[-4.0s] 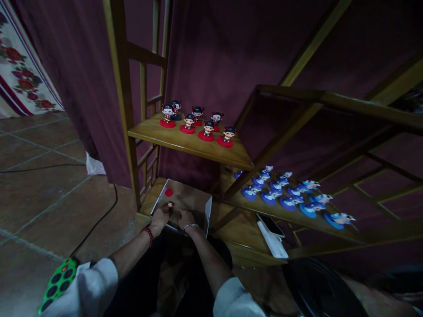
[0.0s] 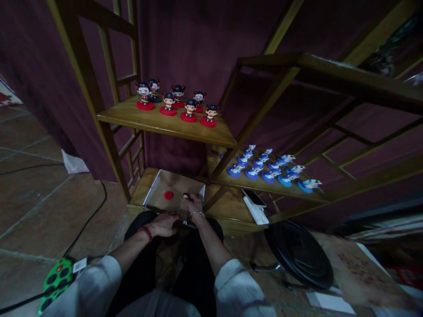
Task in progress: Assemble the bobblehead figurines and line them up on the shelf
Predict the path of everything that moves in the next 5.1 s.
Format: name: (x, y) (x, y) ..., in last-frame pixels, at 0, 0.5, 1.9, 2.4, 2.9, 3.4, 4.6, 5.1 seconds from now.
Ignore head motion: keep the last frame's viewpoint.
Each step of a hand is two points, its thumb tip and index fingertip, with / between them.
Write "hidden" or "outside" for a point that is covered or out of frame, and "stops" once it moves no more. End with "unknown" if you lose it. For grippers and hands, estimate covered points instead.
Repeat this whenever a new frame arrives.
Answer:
small black-haired bobblehead figurine: (186, 196) (189, 200) (180, 197) (179, 196) (178, 192) (176, 188) (178, 191) (179, 186)
left hand: (176, 230)/(183, 223) (175, 220)/(179, 221) (171, 198)/(169, 193) (171, 200)/(170, 193) (170, 196)/(169, 188) (168, 191)/(167, 183) (170, 190)/(169, 189) (168, 189)/(169, 184)
right hand: (185, 198)/(185, 196) (188, 199)/(187, 195) (179, 197)/(179, 191) (178, 196)/(178, 191) (175, 192)/(177, 189) (175, 189)/(177, 186) (175, 191)/(175, 189) (176, 188)/(176, 184)

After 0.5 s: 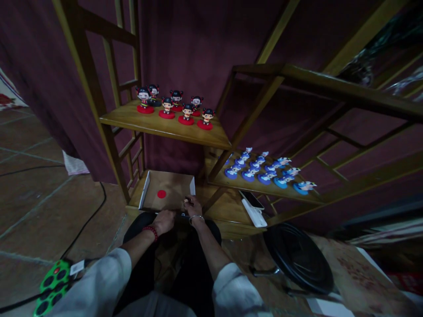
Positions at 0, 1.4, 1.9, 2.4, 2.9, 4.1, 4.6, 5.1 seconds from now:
small black-haired bobblehead figurine: (187, 201) (179, 198) (177, 197) (176, 193) (175, 189) (176, 192) (177, 187) (179, 187)
round red base: (161, 194) (169, 192) (169, 195) (168, 191) (166, 188) (167, 191) (167, 186) (168, 185)
left hand: (174, 220)/(177, 222) (169, 199)/(168, 194) (170, 201)/(168, 194) (169, 197)/(168, 189) (166, 191)/(166, 184) (168, 191)/(167, 190) (166, 189)/(167, 185) (166, 188)/(168, 181)
right hand: (186, 200)/(186, 196) (177, 198)/(178, 193) (176, 196)/(177, 192) (174, 192)/(176, 190) (173, 189)/(176, 187) (174, 192)/(174, 189) (174, 188)/(174, 185) (175, 187)/(175, 183)

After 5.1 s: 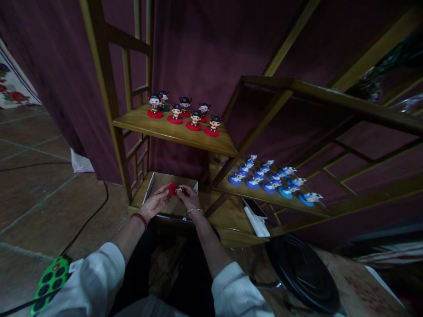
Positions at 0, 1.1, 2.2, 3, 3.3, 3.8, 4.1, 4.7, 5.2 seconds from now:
small black-haired bobblehead figurine: (182, 190) (181, 192) (177, 193) (177, 194) (175, 193) (172, 190) (176, 193) (177, 196) (176, 189)
round red base: (172, 188) (173, 191) (173, 194) (173, 196) (172, 195) (170, 195) (173, 197) (173, 201) (172, 194)
left hand: (169, 191)/(171, 184) (171, 194)/(172, 189) (172, 196)/(172, 193) (172, 197)/(174, 194) (171, 196)/(173, 192) (169, 194)/(170, 191) (171, 196)/(171, 195) (172, 200)/(172, 199) (169, 193)/(169, 193)
right hand: (178, 191)/(179, 187) (179, 193)/(178, 188) (178, 194)/(174, 191) (177, 195)/(173, 194) (177, 195)/(171, 188) (176, 195)/(173, 184) (176, 195)/(173, 187) (177, 199)/(172, 189) (169, 201)/(172, 183)

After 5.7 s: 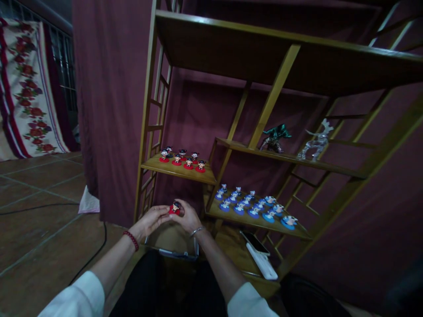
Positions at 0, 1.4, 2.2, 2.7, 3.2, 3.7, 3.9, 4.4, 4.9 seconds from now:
small black-haired bobblehead figurine: (176, 207) (175, 165) (174, 164) (173, 163) (170, 162) stops
round red base: (174, 212) (174, 169) (173, 169) (172, 168) (169, 167) stops
left hand: (171, 210)/(174, 209) (172, 170)/(171, 167) (167, 155)/(163, 146) (166, 156)/(166, 150) (166, 155)/(165, 148) (167, 154)/(166, 148) (166, 156)/(165, 149) stops
right hand: (171, 217)/(173, 201) (172, 173)/(174, 159) (171, 170)/(174, 158) (171, 170)/(174, 158) (169, 168)/(172, 159) (169, 165)/(171, 154) (175, 154)/(174, 148) (166, 152)/(164, 147) (165, 154)/(163, 150)

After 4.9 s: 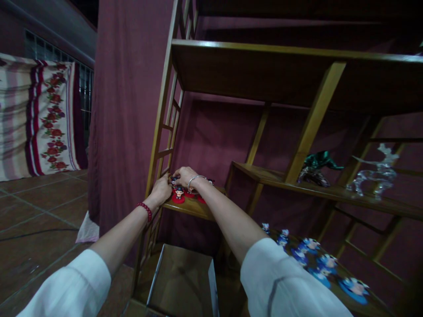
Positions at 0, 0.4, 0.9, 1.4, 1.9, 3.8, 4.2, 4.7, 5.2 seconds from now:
small black-haired bobblehead figurine: (179, 192) (179, 192) (179, 192) (174, 189) (175, 184) stops
round red base: (178, 199) (178, 199) (179, 198) (175, 195) (177, 191) stops
white-faced bobblehead with red base: (175, 180) (177, 175) (197, 164) (208, 164) (213, 169) (220, 187) stops
left hand: (172, 185)/(172, 174) (168, 182)/(173, 178) (183, 197)/(178, 179) (176, 191)/(173, 178) (178, 189)/(176, 177) (176, 187)/(177, 179) stops
right hand: (174, 184)/(172, 178) (178, 173)/(176, 168) (198, 163)/(196, 158) (208, 163)/(206, 158) (214, 170)/(213, 165) (223, 191)/(221, 185) (220, 184)/(219, 178) (190, 174)/(187, 168) (182, 180)/(178, 173)

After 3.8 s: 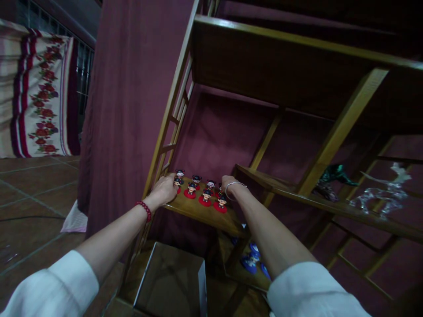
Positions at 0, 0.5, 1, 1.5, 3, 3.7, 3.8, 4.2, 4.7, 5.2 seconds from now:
right hand: (225, 194)/(223, 187) (223, 187)/(221, 180) (192, 173)/(189, 166) (183, 178)/(179, 171) (180, 176)/(178, 171) (193, 174)/(190, 166) (197, 175)/(194, 167) (200, 185)/(195, 177) (198, 186)/(195, 178) (194, 183)/(192, 177)

